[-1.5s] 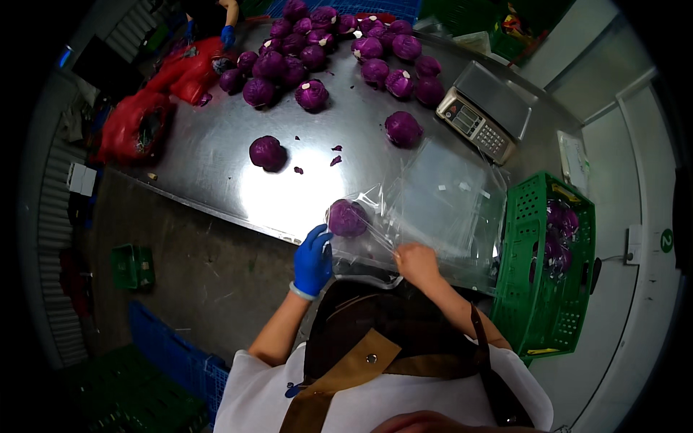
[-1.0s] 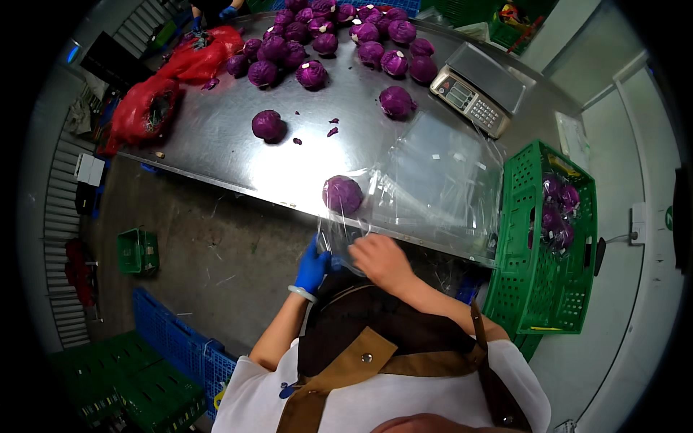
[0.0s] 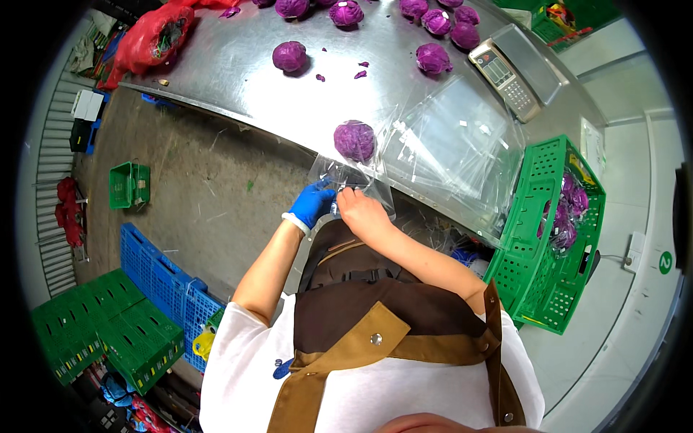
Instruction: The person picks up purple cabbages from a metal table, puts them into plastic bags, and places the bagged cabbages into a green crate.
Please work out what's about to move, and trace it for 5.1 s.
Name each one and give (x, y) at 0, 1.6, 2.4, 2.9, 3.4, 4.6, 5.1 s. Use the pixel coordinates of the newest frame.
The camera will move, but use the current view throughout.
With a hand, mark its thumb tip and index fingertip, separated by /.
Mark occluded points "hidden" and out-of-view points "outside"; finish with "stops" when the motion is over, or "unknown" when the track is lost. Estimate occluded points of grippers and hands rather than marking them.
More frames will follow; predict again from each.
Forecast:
purple cabbage: (354, 141) (353, 140) (378, 163) (373, 165) (433, 135) (547, 246) (547, 246)
clear plastic bag: (352, 171) (352, 177) (374, 163) (370, 165) (434, 137) (547, 248) (547, 248)
clear plastic bag: hidden hidden hidden hidden hidden (438, 169) (419, 114)
left hand: (331, 192)/(333, 180) (336, 187)/(334, 166) (342, 152)/(358, 155) (362, 139)/(359, 127) (428, 122)/(422, 116) (417, 154)/(418, 148) (401, 96)/(402, 88)
right hand: (347, 209)/(347, 205) (375, 161)/(362, 151) (415, 134)/(417, 118) (383, 172)/(370, 136) (467, 130)/(455, 132) (567, 239)/(585, 235) (438, 118)/(434, 119)

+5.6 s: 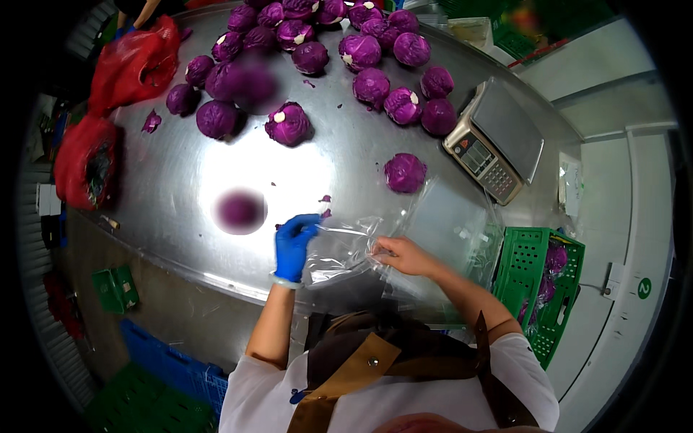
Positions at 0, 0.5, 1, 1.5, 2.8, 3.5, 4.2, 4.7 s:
purple cabbage: (361, 52) (365, 55) (383, 141) (389, 287) (365, 302) (368, 306) (367, 307) (365, 292)
clear plastic bag: (344, 251) (355, 232) (340, 225) (365, 255) (368, 321) (372, 331) (370, 329) (359, 298)
left hand: (316, 229)/(318, 220) (357, 261)/(362, 254) (359, 260)/(362, 244) (367, 291)/(379, 262) (330, 345)/(322, 328) (335, 343)/(323, 325) (345, 348)/(357, 338) (325, 296)/(339, 300)
right hand: (377, 261)/(376, 256) (368, 43)/(383, 54) (420, 135)/(388, 136) (389, 286)/(406, 267) (397, 343)/(404, 341) (373, 376)/(376, 371) (396, 331)/(386, 328) (411, 300)/(411, 298)

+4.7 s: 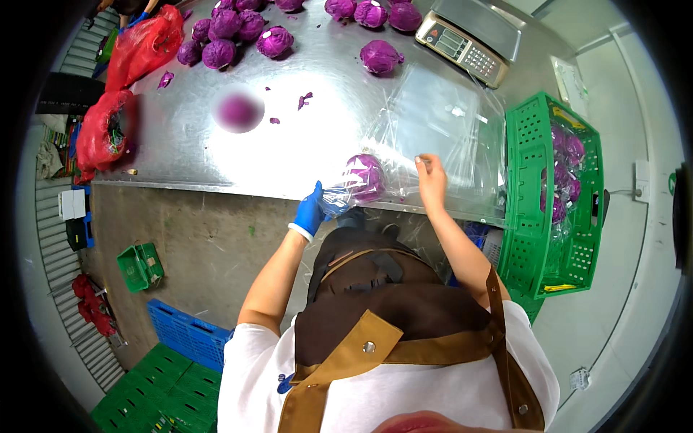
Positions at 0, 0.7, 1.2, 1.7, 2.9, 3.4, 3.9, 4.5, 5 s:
purple cabbage: (363, 178) (366, 168) (506, 179) (578, 222) hidden hidden hidden hidden hidden
clear plastic bag: (356, 184) (366, 169) (505, 177) (577, 223) hidden hidden hidden hidden hidden
purple cabbage: (219, 53) (219, 53) (219, 53) (219, 53) (219, 53) (213, 56) (231, 75) (248, 85) (407, 150)
clear plastic bag: hidden hidden hidden hidden (393, 143) (403, 126) (390, 131) (389, 121) (382, 107)
left hand: (319, 182)/(336, 190) (346, 154)/(354, 155) (475, 183)/(474, 159) (406, 171)/(405, 166) (375, 150)/(381, 141) (378, 145)/(384, 132) (366, 134)/(377, 130) (371, 137)/(374, 123) (383, 156)/(388, 122)
right hand: (406, 164)/(407, 167) (367, 165)/(368, 147) (521, 180)/(504, 170) (583, 230)/(573, 220) (381, 104)/(371, 87) (218, 65)/(202, 55) (236, 86)/(216, 75) (245, 68)/(245, 74) (434, 136)/(407, 134)

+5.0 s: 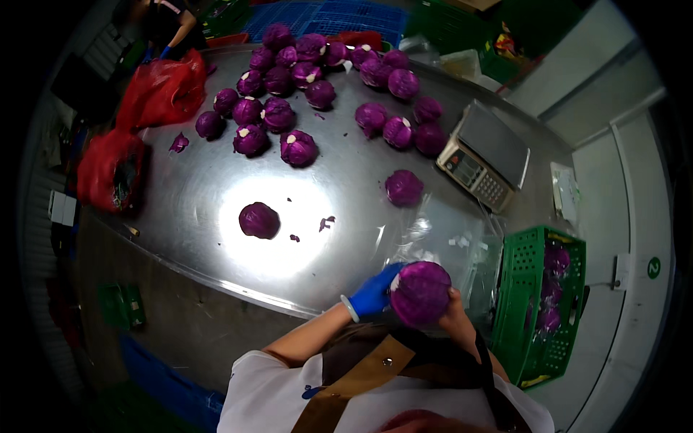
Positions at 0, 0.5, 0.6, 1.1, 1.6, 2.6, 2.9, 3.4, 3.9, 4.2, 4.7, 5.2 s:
purple cabbage: (420, 293) (391, 295) (380, 291) (367, 297) (368, 310) (369, 317) (367, 314) (364, 304) (361, 302) (379, 295) (544, 336) (508, 346)
clear plastic bag: (403, 251) (382, 264) (380, 271) (379, 307) (371, 337) (372, 342) (371, 336) (359, 306) (359, 302) (378, 294) (542, 331) (506, 346)
left hand: (397, 295)/(406, 266) (378, 310)/(397, 287) (367, 312)/(389, 291) (345, 302)/(360, 295) (337, 351)/(326, 330) (321, 357)/(315, 340) (342, 349)/(349, 337) (324, 298)/(337, 305) (347, 292)/(349, 278) (360, 279)/(361, 273) (463, 324)/(473, 308) (398, 289)/(400, 282)
right hand: (446, 287)/(420, 276) (398, 310)/(412, 290) (393, 303)/(412, 280) (398, 290)/(404, 291) (412, 355)/(412, 347) (446, 368)/(437, 361) (397, 338)/(387, 333) (389, 308)/(391, 294) (362, 315)/(362, 281) (405, 282)/(390, 276) (556, 340)/(549, 326) (514, 338)/(499, 341)

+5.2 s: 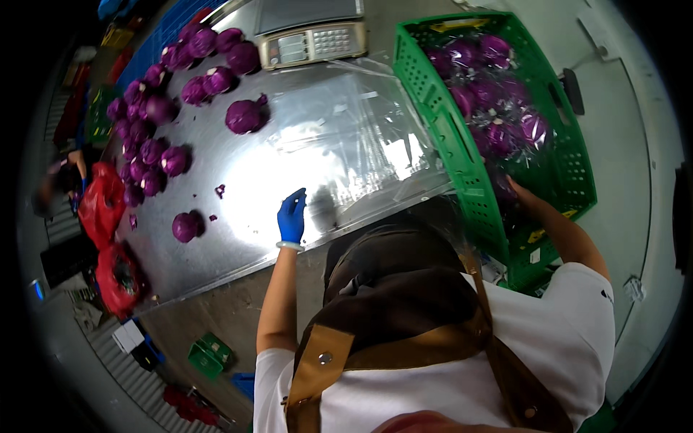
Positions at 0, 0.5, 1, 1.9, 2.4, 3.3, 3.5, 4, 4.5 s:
purple cabbage: (244, 57) (244, 57) (244, 57) (234, 90) (288, 217) (272, 207) (279, 209) (295, 229) (254, 227)
clear plastic bag: hidden (333, 166) (296, 179) (296, 181) (271, 202) (256, 220) (264, 218) (284, 213) (275, 229)
left hand: (305, 199)/(304, 191) (317, 177)/(319, 175) (285, 185)/(284, 180) (298, 193)/(297, 180) (289, 221)/(274, 197) (249, 238)/(231, 217) (250, 234)/(235, 212) (293, 236)/(284, 213) (271, 256)/(270, 243)
right hand: (506, 176)/(492, 187) (471, 151)/(473, 133) (296, 177)/(296, 167) (241, 89)/(242, 70) (291, 208)/(295, 192) (278, 217)/(274, 180) (287, 207)/(287, 190) (295, 229)/(300, 208) (298, 216)/(303, 211)

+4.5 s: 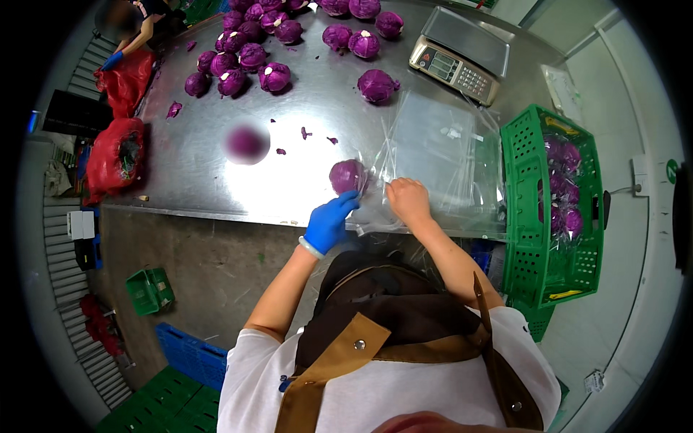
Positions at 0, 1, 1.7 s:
purple cabbage: (349, 178) (355, 207) (354, 209)
clear plastic bag: (363, 193) (364, 234) (365, 241)
left hand: (342, 215)/(355, 201) (331, 267)/(318, 247) (332, 263)/(333, 245)
right hand: (388, 193)/(395, 191) (347, 294)/(348, 286) (411, 251)/(395, 240)

